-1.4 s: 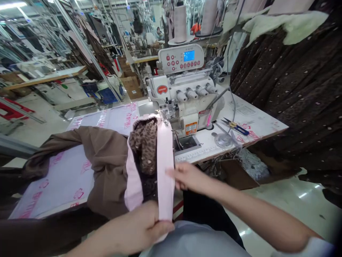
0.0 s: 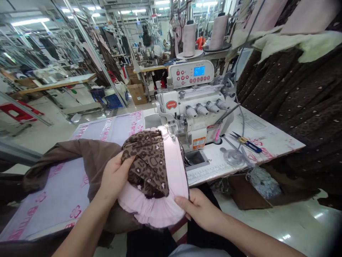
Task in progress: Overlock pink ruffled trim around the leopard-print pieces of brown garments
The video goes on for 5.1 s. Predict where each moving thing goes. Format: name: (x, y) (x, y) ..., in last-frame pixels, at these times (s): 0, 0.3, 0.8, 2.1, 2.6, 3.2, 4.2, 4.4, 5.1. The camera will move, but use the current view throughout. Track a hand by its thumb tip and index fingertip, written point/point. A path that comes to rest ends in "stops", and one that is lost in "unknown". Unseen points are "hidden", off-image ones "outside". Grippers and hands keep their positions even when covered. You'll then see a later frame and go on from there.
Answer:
brown and leopard-print garment with pink ruffled trim: (136, 168) (133, 155) (130, 161) (135, 170) (129, 154) (132, 180) (139, 194) (140, 193) (137, 179)
left hand: (135, 155)/(138, 151) (134, 133)/(137, 134) (175, 186)/(171, 197) (145, 163)/(146, 169) (155, 152)/(156, 151) (173, 229)/(176, 219) outside outside (160, 184)/(156, 176)
right hand: (176, 199)/(186, 214) (172, 166)/(179, 178) (171, 159)/(178, 169) (179, 209)/(191, 226) (171, 159)/(182, 171) (174, 201)/(181, 217) outside outside (178, 248)/outside

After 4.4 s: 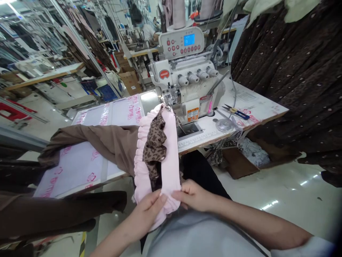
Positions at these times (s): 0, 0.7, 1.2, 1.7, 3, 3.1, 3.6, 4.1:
brown and leopard-print garment with pink ruffled trim: (142, 150) (138, 139) (138, 142) (133, 146) (138, 138) (138, 135) (136, 123) (135, 123)
left hand: (170, 199)/(176, 207) (158, 144)/(155, 142) (140, 154)/(143, 152) (82, 132)/(80, 131) (137, 136)/(137, 144) (138, 131)/(137, 139) (134, 109)/(135, 116) (165, 129)/(169, 132)
right hand: (173, 194)/(182, 206) (174, 177)/(179, 188) (173, 175)/(183, 184) (178, 176)/(179, 187) (174, 168)/(179, 176) (174, 162)/(184, 171) (169, 138)/(179, 146) (165, 121)/(176, 130)

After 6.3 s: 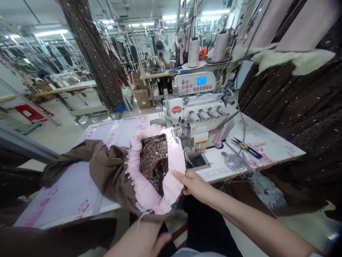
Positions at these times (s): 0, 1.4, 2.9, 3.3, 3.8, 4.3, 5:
brown and leopard-print garment with pink ruffled trim: (136, 168) (147, 174) (141, 152) (144, 171) (141, 165) (143, 161) (139, 152)
left hand: (165, 167)/(174, 166) (167, 189)/(169, 184) (168, 169)/(169, 163) (185, 243)/(176, 256) (159, 174)/(155, 178) (147, 156)/(145, 164) (169, 164)/(174, 148)
right hand: (173, 172)/(178, 187) (181, 241)/outside (176, 164)/(186, 179) (177, 193)/(181, 206) (176, 215)/(189, 233) (179, 182)/(189, 202) (175, 154)/(178, 165)

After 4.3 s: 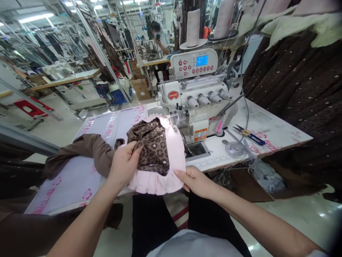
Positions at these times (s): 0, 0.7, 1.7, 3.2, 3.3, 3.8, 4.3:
brown and leopard-print garment with pink ruffled trim: (139, 151) (134, 143) (124, 142) (115, 146) (113, 150) (122, 152) (122, 152)
blue-handled thread snips: (250, 135) (250, 135) (253, 129) (173, 133) (188, 139) (260, 134) (185, 158)
left hand: (143, 146)/(141, 155) (166, 154)/(172, 138) (155, 142)/(160, 131) (146, 148)/(155, 141) (147, 160)/(154, 145) (133, 159)/(127, 156) (164, 144)/(166, 141)
right hand: (176, 171)/(188, 190) (172, 143)/(175, 154) (251, 132)/(251, 132) (175, 142)/(176, 140) (189, 144)/(190, 140) (254, 136)/(259, 135) (180, 162)/(181, 164)

